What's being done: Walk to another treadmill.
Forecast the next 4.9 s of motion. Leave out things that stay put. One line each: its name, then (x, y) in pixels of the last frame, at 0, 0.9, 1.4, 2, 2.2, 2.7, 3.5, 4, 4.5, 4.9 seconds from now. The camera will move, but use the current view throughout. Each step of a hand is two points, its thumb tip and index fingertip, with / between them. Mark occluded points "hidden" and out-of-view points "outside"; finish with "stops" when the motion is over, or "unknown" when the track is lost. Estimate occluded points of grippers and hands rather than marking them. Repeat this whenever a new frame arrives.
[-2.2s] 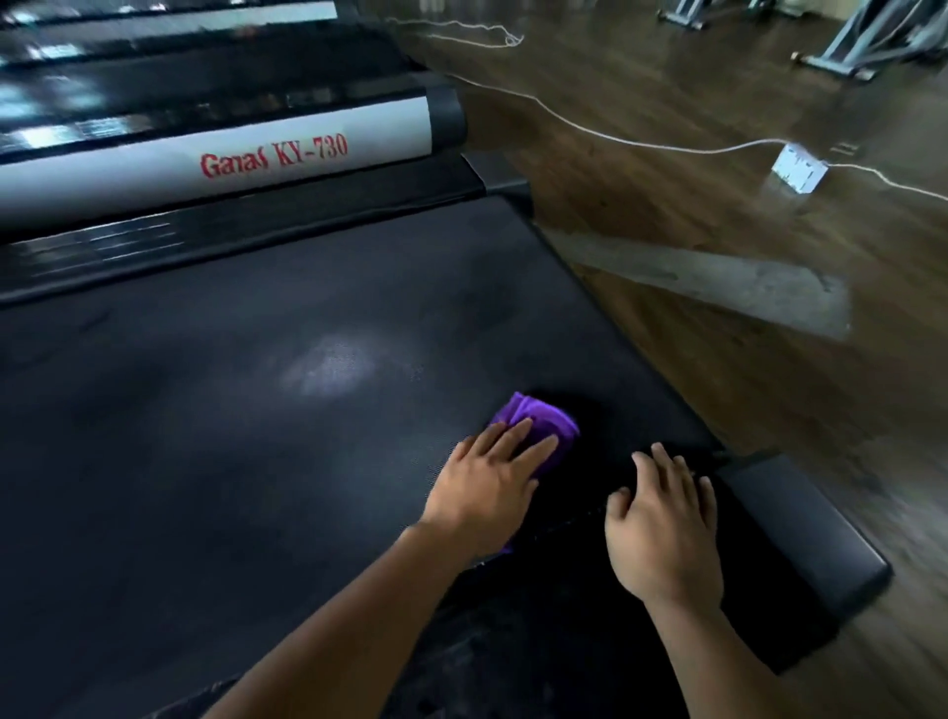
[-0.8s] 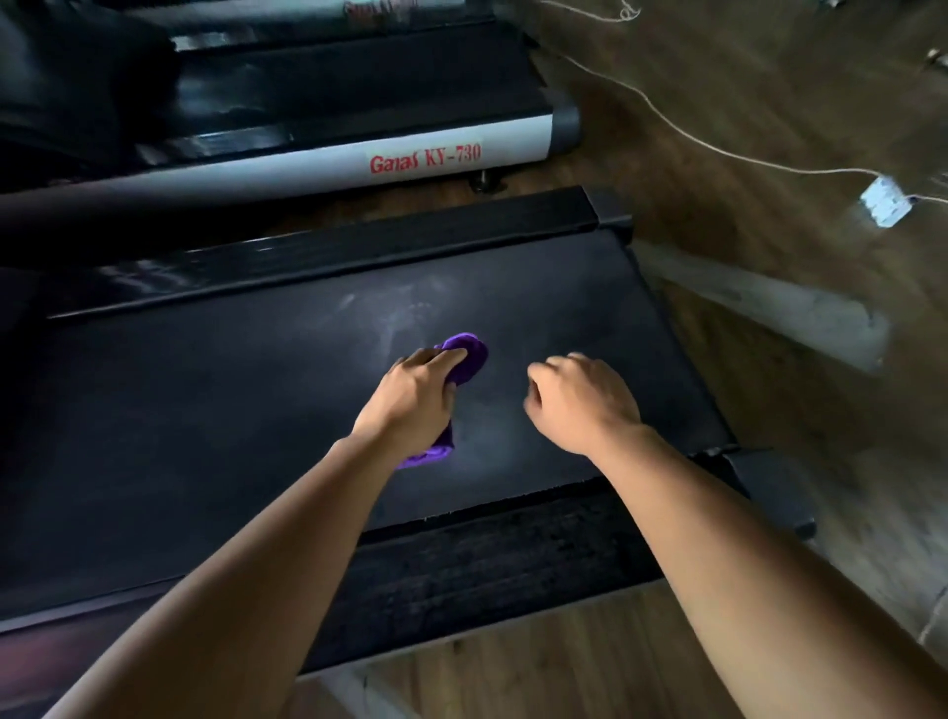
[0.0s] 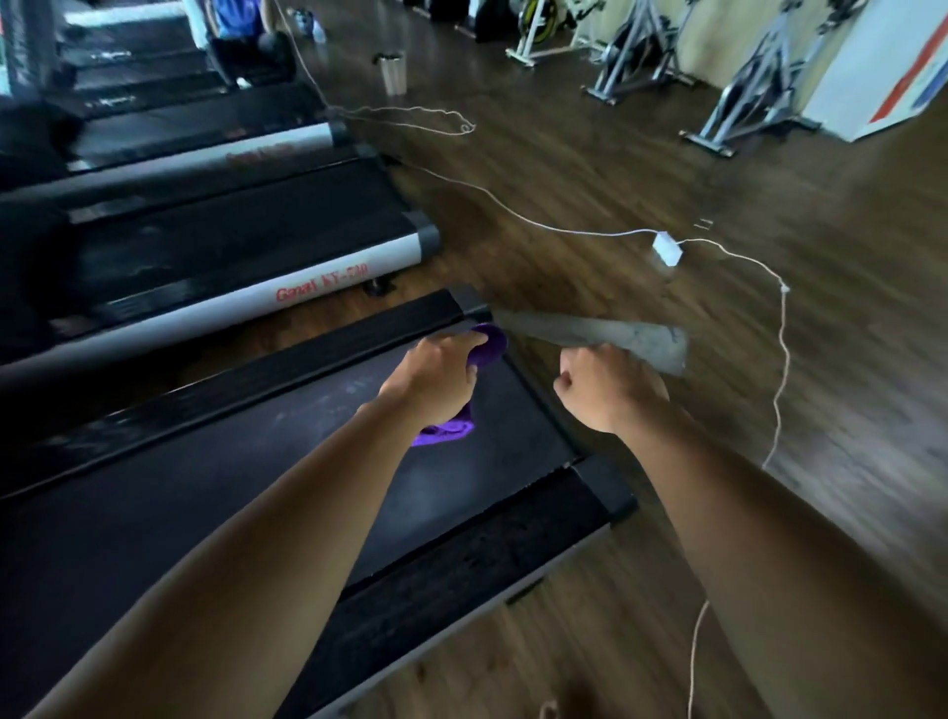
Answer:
purple cloth: (471, 363) (763, 206) (756, 126) (691, 113) (651, 103) (507, 80) (382, 56) (300, 71) (214, 75) (163, 76)
left hand: (472, 355)/(483, 324) (770, 190)/(777, 168) (759, 116)/(760, 102) (693, 111)/(684, 98) (654, 103)/(643, 91) (510, 83)/(497, 73) (386, 56)/(373, 52) (306, 71)/(290, 68) (217, 75)/(204, 74) (165, 76)/(156, 74)
right hand: (561, 366)/(565, 371) (868, 216)/(864, 225) (830, 125)/(829, 133) (735, 106)/(734, 115) (694, 95)/(700, 95) (548, 67)/(548, 74) (408, 41)/(410, 49) (327, 56)/(332, 63) (244, 69)/(249, 76) (197, 74)/(203, 82)

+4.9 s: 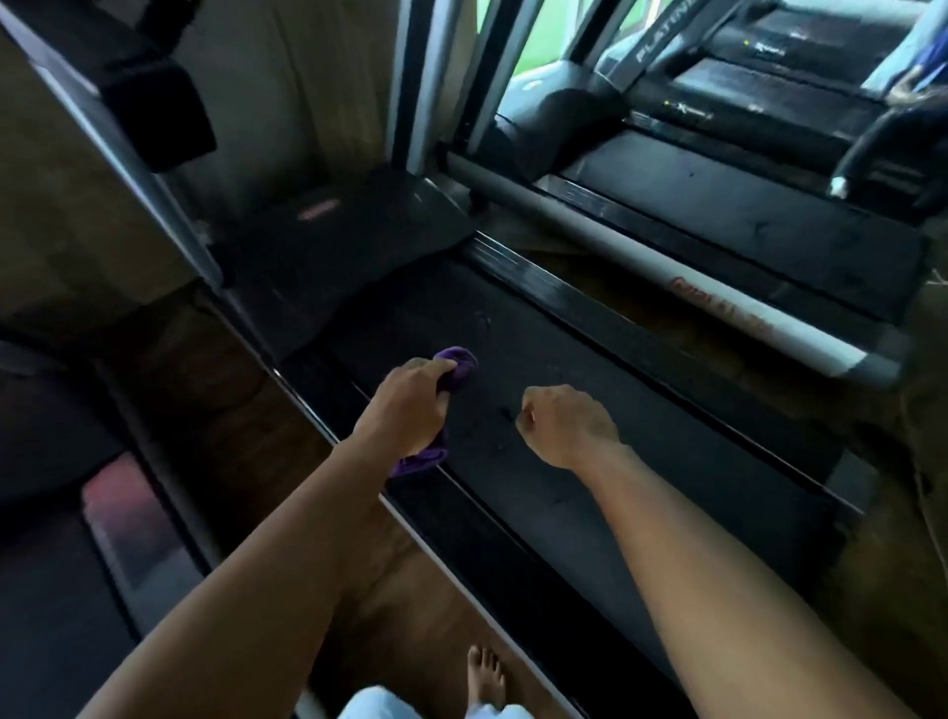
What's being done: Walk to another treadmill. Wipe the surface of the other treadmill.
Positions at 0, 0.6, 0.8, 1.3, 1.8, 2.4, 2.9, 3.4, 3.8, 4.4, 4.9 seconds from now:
purple cloth: (452, 377) (507, 324) (521, 342) (535, 401) (488, 422) (374, 404) (365, 362) (376, 342) (380, 340) (404, 356) (419, 330)
left hand: (444, 389)/(452, 360) (496, 330)/(517, 314) (511, 346)/(529, 331) (527, 403)/(542, 392) (480, 425)/(495, 412) (366, 407)/(380, 390) (359, 368)/(369, 353) (370, 350)/(377, 337) (377, 353)/(379, 335) (394, 372)/(405, 359) (417, 345)/(424, 330)
right hand: (520, 407)/(528, 413) (564, 361)/(563, 372) (573, 393)/(570, 401) (566, 439)/(565, 446) (511, 461)/(511, 469) (414, 445)/(415, 452) (414, 400)/(414, 405) (439, 407)/(444, 395) stops

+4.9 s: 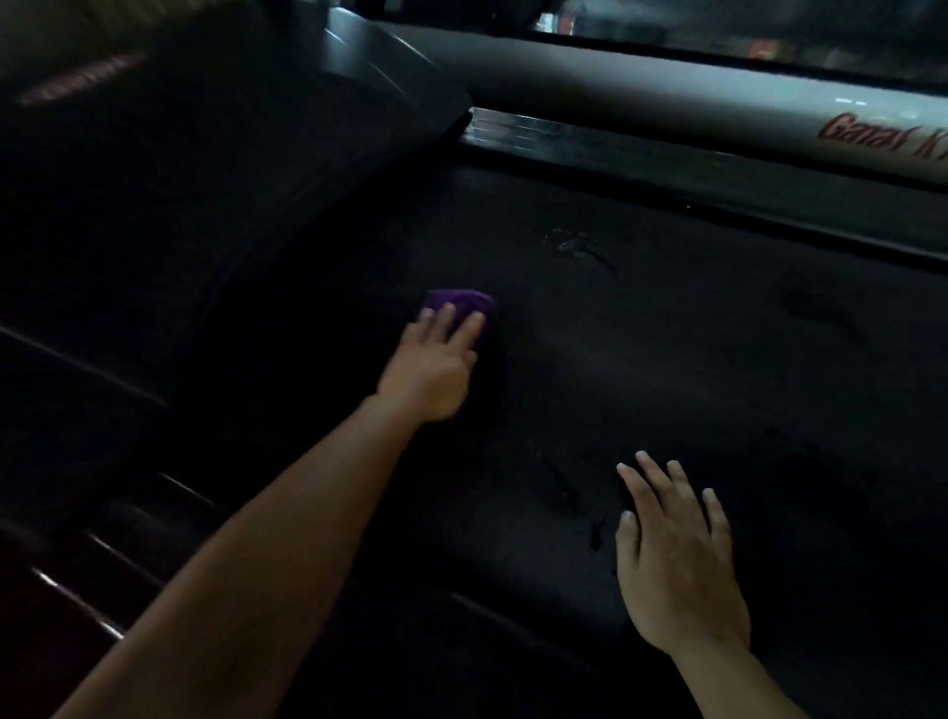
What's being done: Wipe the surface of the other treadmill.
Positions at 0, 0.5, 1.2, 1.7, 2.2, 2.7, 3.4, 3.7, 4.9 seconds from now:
purple cloth: (459, 311) (327, 355) (459, 410) (435, 281) (423, 397) (576, 405) (625, 444) (500, 380) (454, 395)
left hand: (466, 353)/(468, 311) (327, 410)/(329, 389) (444, 474)/(468, 423) (455, 317)/(448, 283) (429, 455)/(434, 403) (582, 471)/(591, 413) (628, 516)/(644, 458) (515, 429)/(512, 379) (456, 453)/(466, 398)
right hand: (632, 515)/(630, 472) (631, 514)/(627, 470) (632, 514)/(626, 470) (631, 513)/(628, 470) (632, 514)/(625, 466) (630, 515)/(624, 466) (669, 517)/(668, 460) (671, 516)/(670, 462) (622, 446)/(637, 402)

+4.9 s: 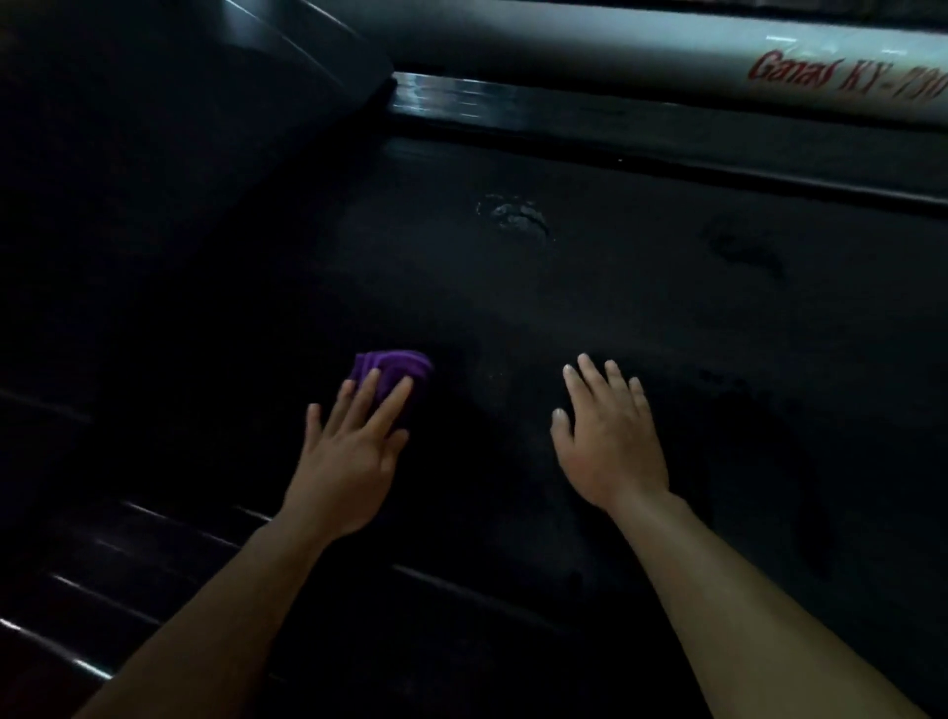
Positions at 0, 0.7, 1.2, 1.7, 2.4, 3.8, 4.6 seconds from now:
purple cloth: (391, 375) (381, 206) (314, 248) (450, 220) (398, 200) (541, 201) (459, 153)
left hand: (399, 432)/(403, 376) (399, 234)/(393, 203) (314, 286)/(317, 247) (452, 257)/(455, 219) (419, 221)/(406, 191) (534, 235)/(547, 202) (476, 177)/(471, 151)
right hand: (559, 406)/(573, 361) (509, 332)/(527, 295) (508, 330)/(528, 293) (508, 329)/(526, 291) (580, 300)/(606, 267) stops

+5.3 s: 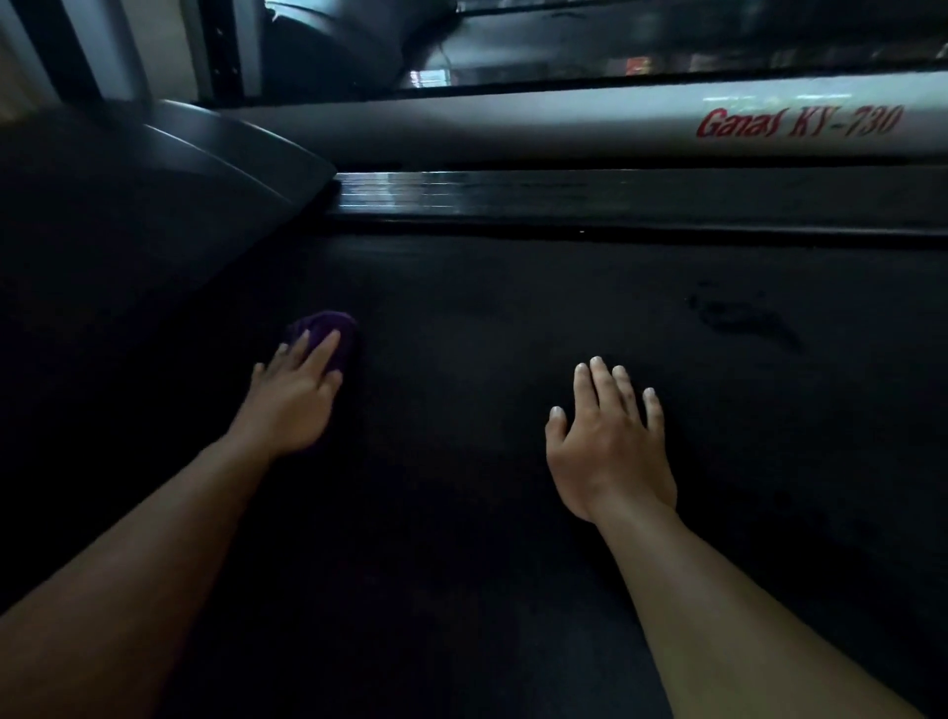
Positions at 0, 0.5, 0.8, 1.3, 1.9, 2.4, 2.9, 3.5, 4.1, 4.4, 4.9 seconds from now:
purple cloth: (323, 335) (435, 395) (312, 341) (461, 391) (431, 337) (329, 367) (453, 408) (460, 392) (495, 393) (599, 583) (476, 514)
left hand: (335, 371)/(330, 331) (426, 442)/(441, 392) (331, 376)/(326, 337) (463, 446)/(476, 392) (449, 379)/(449, 333) (340, 409)/(341, 363) (453, 471)/(466, 413) (473, 446)/(473, 388) (524, 446)/(511, 389) (634, 712)/(626, 590) (519, 584)/(500, 504)
right hand: (562, 402)/(590, 356) (562, 405)/(590, 359) (562, 404)/(590, 357) (559, 404)/(587, 358) (561, 404)/(588, 358) (561, 404)/(589, 359) (560, 404)/(588, 358) (561, 406)/(587, 361) (658, 466)/(632, 436) (774, 664)/(748, 589) outside

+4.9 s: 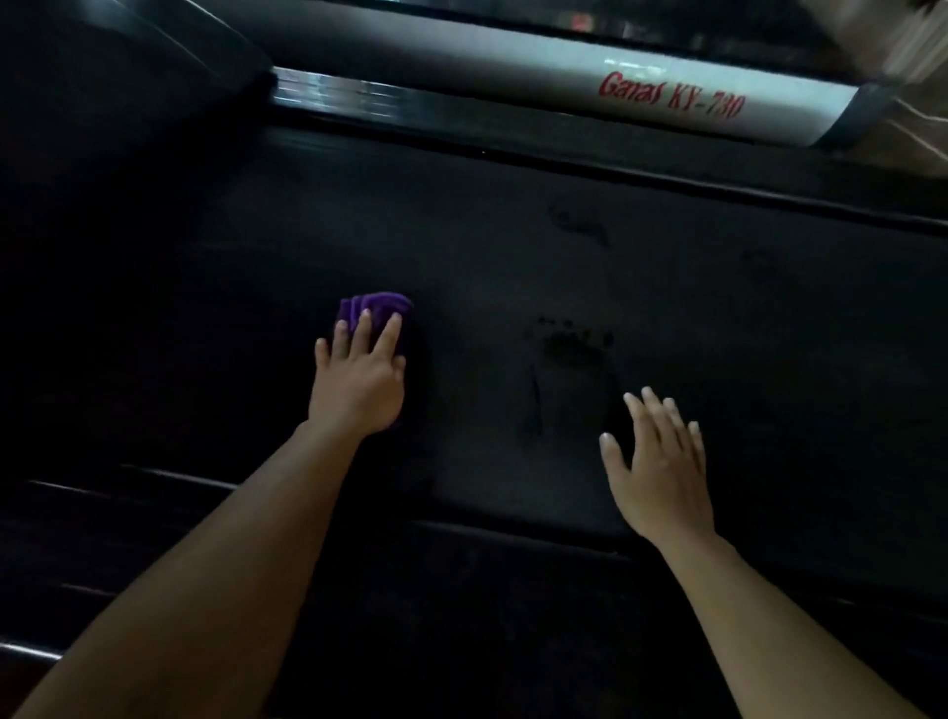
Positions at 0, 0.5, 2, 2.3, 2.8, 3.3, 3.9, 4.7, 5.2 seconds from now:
purple cloth: (375, 313) (501, 383) (561, 373) (435, 325) (572, 380) (503, 302) (473, 332) (515, 311) (531, 372)
left hand: (399, 355)/(392, 312) (507, 442)/(510, 389) (569, 436)/(570, 382) (454, 371)/(441, 326) (589, 446)/(585, 390) (529, 342)/(514, 302) (502, 377)/(481, 331) (545, 357)/(527, 313) (547, 423)/(534, 374)
right hand: (607, 435)/(632, 394) (617, 434)/(643, 389) (626, 426)/(642, 388) (627, 426)/(642, 388) (627, 425)/(642, 386) (629, 425)/(642, 388) (627, 427)/(645, 388) (630, 439)/(639, 402) (718, 467)/(716, 431)

